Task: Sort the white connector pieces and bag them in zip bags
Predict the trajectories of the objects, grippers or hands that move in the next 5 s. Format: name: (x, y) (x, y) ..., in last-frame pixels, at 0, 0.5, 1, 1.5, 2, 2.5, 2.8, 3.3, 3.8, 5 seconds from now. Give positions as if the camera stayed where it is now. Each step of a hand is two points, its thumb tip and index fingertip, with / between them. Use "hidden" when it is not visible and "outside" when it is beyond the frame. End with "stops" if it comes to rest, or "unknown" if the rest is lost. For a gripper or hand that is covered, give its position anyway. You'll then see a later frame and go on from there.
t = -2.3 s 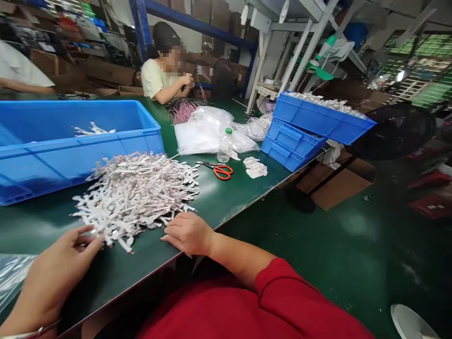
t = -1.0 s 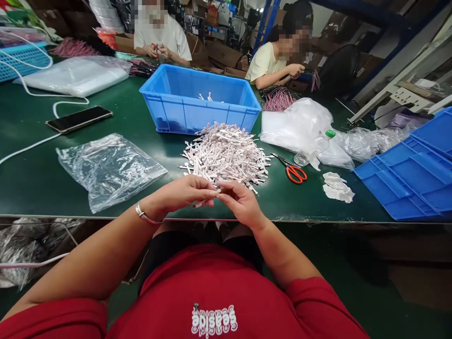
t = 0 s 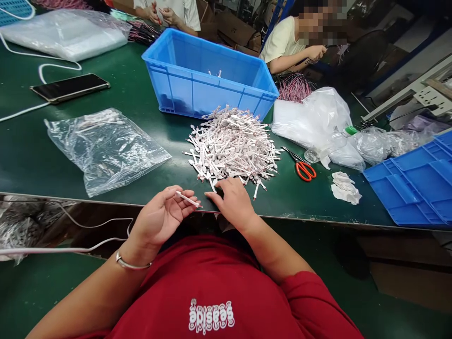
bunch of white connector pieces: (186, 199) (193, 213) (177, 215) (179, 224) (186, 224) (175, 219) (170, 216) (174, 236) (179, 232) (187, 219)
white connector piece: hidden (215, 198) (172, 208) hidden hidden hidden hidden hidden hidden hidden
white connector piece: hidden hidden hidden (219, 186) (209, 200) (190, 209) hidden hidden hidden hidden
white connector piece: hidden hidden hidden (190, 172) (190, 172) (190, 172) (189, 170) (200, 206) hidden hidden
white connector piece: hidden hidden hidden hidden (214, 183) (214, 183) (214, 183) (214, 183) (214, 183) (211, 201)
left hand: (182, 190)/(182, 192) (210, 201)/(209, 191) (179, 189)/(176, 198) (196, 197)/(194, 192) (201, 193)/(201, 199) (179, 193)/(184, 204) (166, 190)/(168, 198) (195, 217)/(196, 217) (185, 200)/(185, 216) (203, 199)/(204, 198)
right hand: (208, 193)/(215, 193) (227, 201)/(227, 205) (197, 184)/(203, 181) (228, 189)/(230, 193) (222, 203)/(221, 209) (198, 213)/(201, 219) (179, 193)/(190, 181) (217, 209)/(211, 208) (205, 208)/(204, 209) (223, 202)/(221, 199)

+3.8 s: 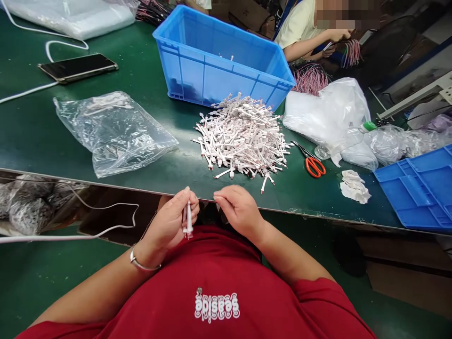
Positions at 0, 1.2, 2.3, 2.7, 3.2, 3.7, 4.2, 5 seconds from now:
bunch of white connector pieces: (189, 218) (197, 207) (208, 204) (204, 220) (207, 225) (218, 209) (208, 211) (184, 223)
white connector piece: (223, 173) (220, 191) hidden hidden hidden hidden hidden hidden
white connector piece: hidden (228, 176) (238, 194) (223, 199) hidden hidden hidden hidden
white connector piece: (264, 183) (264, 183) (264, 183) (264, 183) (268, 179) (244, 206) (231, 199) hidden
left hand: (195, 188)/(194, 203) (213, 188)/(213, 187) (225, 211)/(223, 194) (219, 195)/(212, 203) (219, 202)/(216, 203) (234, 213)/(231, 194) (223, 202)/(222, 198) (197, 198)/(194, 196)
right hand: (214, 197)/(212, 198) (233, 192)/(230, 189) (235, 195)/(237, 191) (230, 201)/(231, 205) (245, 207)/(257, 186) (260, 203)/(257, 199) (245, 199)/(242, 196) (227, 157)/(221, 159)

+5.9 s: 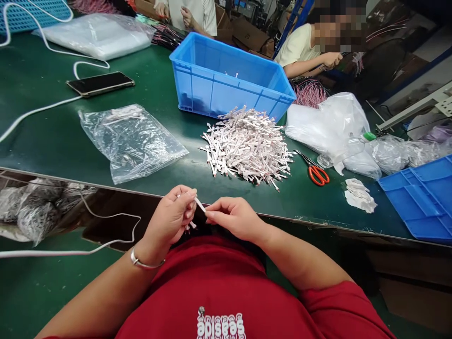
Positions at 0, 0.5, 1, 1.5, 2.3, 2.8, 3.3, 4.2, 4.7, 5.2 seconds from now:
bunch of white connector pieces: (190, 218) (182, 216) (206, 214) (207, 214) (200, 219) (210, 212) (206, 216) (201, 220) (193, 215) (191, 190)
white connector piece: hidden (206, 159) (229, 187) (218, 201) hidden hidden hidden hidden hidden hidden
white connector piece: hidden hidden hidden hidden hidden (231, 182) (224, 201) hidden hidden hidden
left hand: (199, 190)/(190, 199) (192, 188)/(183, 194) (221, 194)/(219, 187) (219, 189)/(210, 196) (215, 194)/(209, 199) (224, 192)/(222, 185) (220, 191)/(210, 200) (210, 191)/(203, 206) (204, 192)/(198, 195) (211, 188)/(211, 183)
right hand: (206, 215)/(204, 219) (210, 162)/(211, 161) (243, 191)/(237, 187) (224, 207)/(220, 211) (228, 174)/(230, 177) (240, 186)/(240, 191) (234, 203)/(231, 198) (209, 164)/(206, 169) (221, 173)/(217, 177) (187, 215)/(183, 207)

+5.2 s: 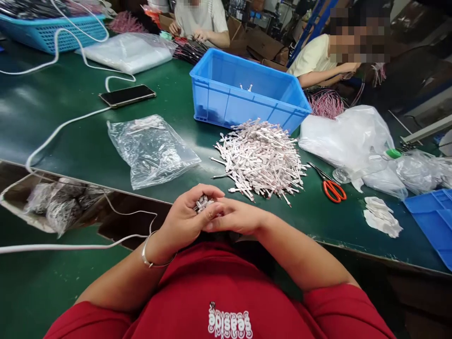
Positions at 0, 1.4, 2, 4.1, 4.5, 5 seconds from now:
clear zip bag: (150, 149) (150, 149) (150, 149) (168, 167) (169, 155) (175, 157)
bunch of white connector pieces: (203, 204) hidden (176, 193) (171, 156) hidden hidden
left hand: (222, 204)/(222, 198) (199, 197)/(196, 195) (180, 206)/(187, 193) (164, 156)/(165, 158) (163, 139)/(157, 134) (219, 184)/(217, 182)
right hand: (198, 230)/(194, 220) (195, 200)/(175, 188) (188, 192)/(185, 192) (162, 180)/(161, 181) (213, 217)/(213, 212) (244, 202)/(239, 196)

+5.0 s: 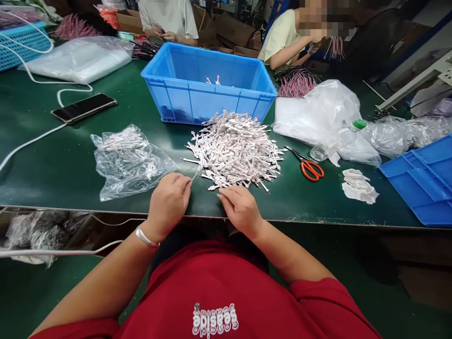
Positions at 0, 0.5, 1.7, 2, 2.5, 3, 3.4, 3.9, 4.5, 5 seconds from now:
bunch of white connector pieces: (215, 187) (208, 210) (215, 216) (216, 219) (209, 220) (192, 224) (190, 219) hidden hidden (197, 236)
white connector piece: hidden hidden hidden hidden hidden hidden (229, 193) (231, 198) (228, 211) (216, 215)
left hand: (190, 184)/(191, 183) (198, 203)/(202, 199) (206, 221)/(205, 208) (208, 217)/(207, 223) (201, 210)/(199, 221) (189, 204)/(190, 209) (205, 201)/(202, 195) (216, 204)/(219, 194) (221, 210)/(221, 221) (211, 205)/(214, 206)
right hand: (218, 197)/(214, 192) (207, 211)/(203, 214) (223, 221)/(224, 215) (226, 217)/(226, 220) (218, 228)/(222, 236) (232, 190)/(234, 192) (235, 194)/(238, 199) (240, 200)/(241, 195) (238, 208)/(234, 211) (220, 220)/(224, 232)

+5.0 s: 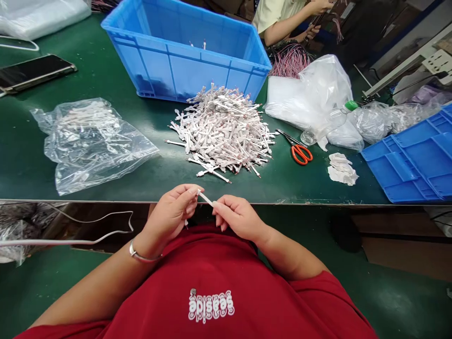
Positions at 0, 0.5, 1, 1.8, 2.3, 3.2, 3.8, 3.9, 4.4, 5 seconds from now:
bunch of white connector pieces: (186, 221) (191, 210) (183, 212) (179, 217) (177, 216) (173, 214) (166, 214) (165, 211) (171, 214) (174, 218)
white connector piece: (219, 175) (217, 174) (206, 196) hidden hidden hidden hidden hidden hidden hidden
white connector piece: hidden hidden (205, 171) (205, 171) (198, 177) (202, 196) hidden hidden hidden hidden
white connector piece: hidden hidden hidden hidden hidden hidden (199, 174) (200, 180) (202, 194) (198, 195)
left hand: (200, 188)/(204, 190) (185, 179)/(184, 199) (200, 195)/(202, 184) (182, 188)/(181, 197) (196, 186)/(196, 176) (193, 188)/(196, 199) (183, 191)/(179, 190) (185, 193)/(182, 184) (190, 193)/(192, 195) (185, 192)/(183, 198)
right hand: (211, 204)/(215, 215) (224, 177)/(227, 180) (220, 195)/(224, 197) (216, 171)/(215, 175) (212, 180)/(207, 178) (212, 196)/(214, 205) (209, 177)/(212, 181) (212, 182)/(214, 188) (225, 187)/(219, 183) (213, 170)/(214, 173)

